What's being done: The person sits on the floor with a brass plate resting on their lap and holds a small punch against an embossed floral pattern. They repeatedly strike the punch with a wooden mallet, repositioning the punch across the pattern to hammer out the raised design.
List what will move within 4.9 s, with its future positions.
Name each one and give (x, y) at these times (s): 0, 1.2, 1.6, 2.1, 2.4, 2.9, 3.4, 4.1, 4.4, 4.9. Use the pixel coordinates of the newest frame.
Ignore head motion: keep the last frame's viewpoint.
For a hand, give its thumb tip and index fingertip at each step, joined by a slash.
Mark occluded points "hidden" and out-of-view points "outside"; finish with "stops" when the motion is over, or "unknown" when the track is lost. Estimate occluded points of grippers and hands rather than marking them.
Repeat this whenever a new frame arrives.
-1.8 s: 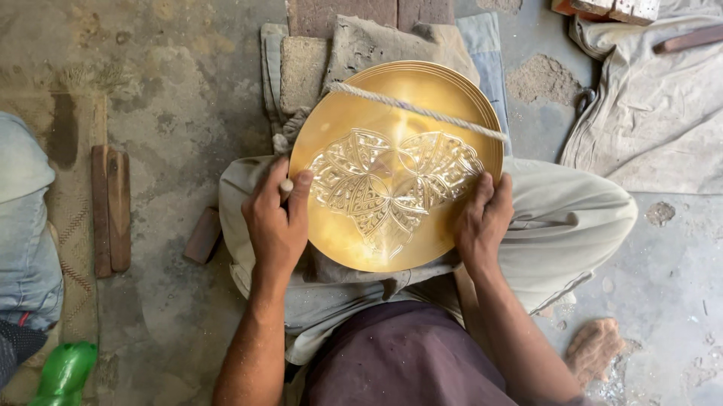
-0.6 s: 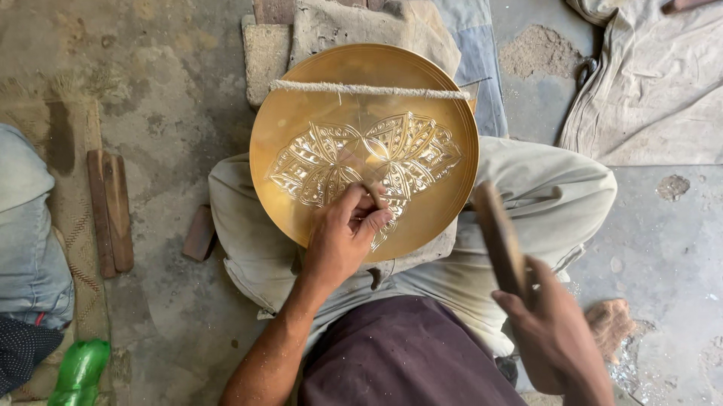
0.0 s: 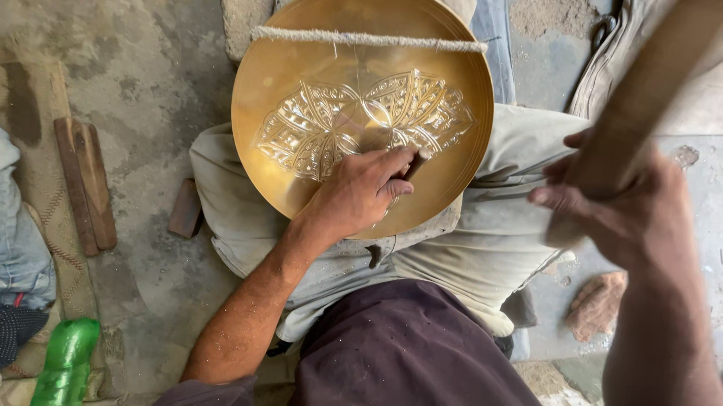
small metal punch: (416, 164) (412, 170) (411, 174) (409, 179) (413, 179) (407, 176) (411, 175) (417, 175) (412, 178) (420, 177)
wooden mallet stick: (630, 113) (590, 125) (569, 154) (517, 185) (517, 191) (591, 159) (576, 147) (584, 141) (528, 169) (576, 151)
left hand: (420, 184)/(423, 152) (412, 192)/(408, 166) (410, 196)/(412, 162) (408, 196)/(417, 161) (407, 196)/(414, 169) (408, 200)/(409, 166) (408, 200)/(413, 166) (413, 198)/(417, 166) stops
right hand: (544, 192)/(569, 148) (548, 187)/(572, 142) (558, 199)/(574, 158) (569, 209)/(568, 182) (555, 218)/(563, 181) (547, 205)/(560, 158) (540, 183)/(557, 154) (555, 177)/(587, 133) (573, 181)/(548, 157) (569, 188)/(573, 155)

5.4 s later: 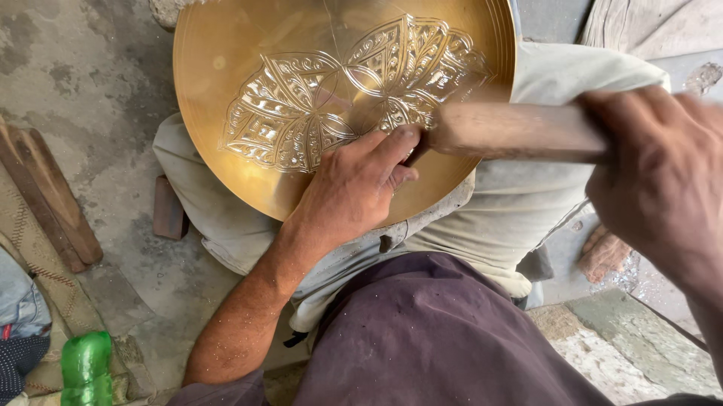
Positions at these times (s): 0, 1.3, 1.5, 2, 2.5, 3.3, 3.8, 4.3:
small metal punch: (419, 149) (434, 155) (434, 154) (435, 157) (357, 140) (384, 142) stops
wooden mallet stick: (548, 133) (646, 131) (599, 133) (649, 166) (622, 121) outside outside outside
left hand: (418, 171)/(422, 133) (420, 176)/(435, 135) (419, 177)/(436, 136) (418, 173)/(439, 134) (385, 157)/(361, 144) (404, 161)/(384, 137) stops
right hand: (611, 142)/(596, 110) (578, 167)/(620, 116) (589, 154)/(620, 122) (580, 188)/(581, 187) (570, 196)/(612, 154) (573, 83)/(616, 4) (588, 71)/outside (594, 74)/(634, 10)

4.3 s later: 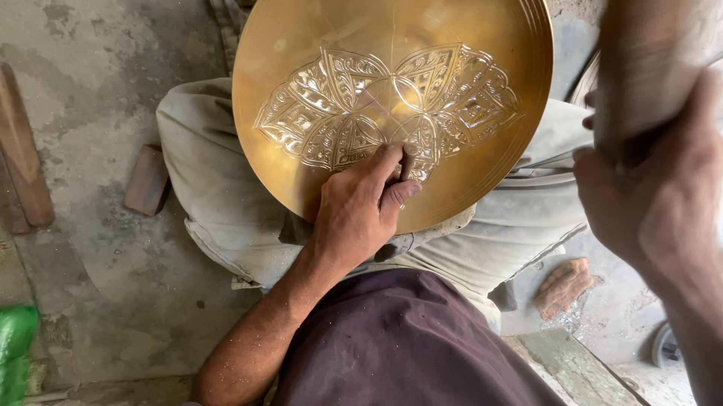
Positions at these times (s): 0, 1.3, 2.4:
small metal punch: (407, 160) (412, 169) (416, 171)
wooden mallet stick: (642, 85) (530, 169) (555, 170)
left hand: (420, 183)/(406, 154) (421, 190)/(410, 155) (423, 194)/(416, 168)
right hand: (599, 140)/(640, 95) (591, 180)/(567, 148) (582, 184)/(576, 150)

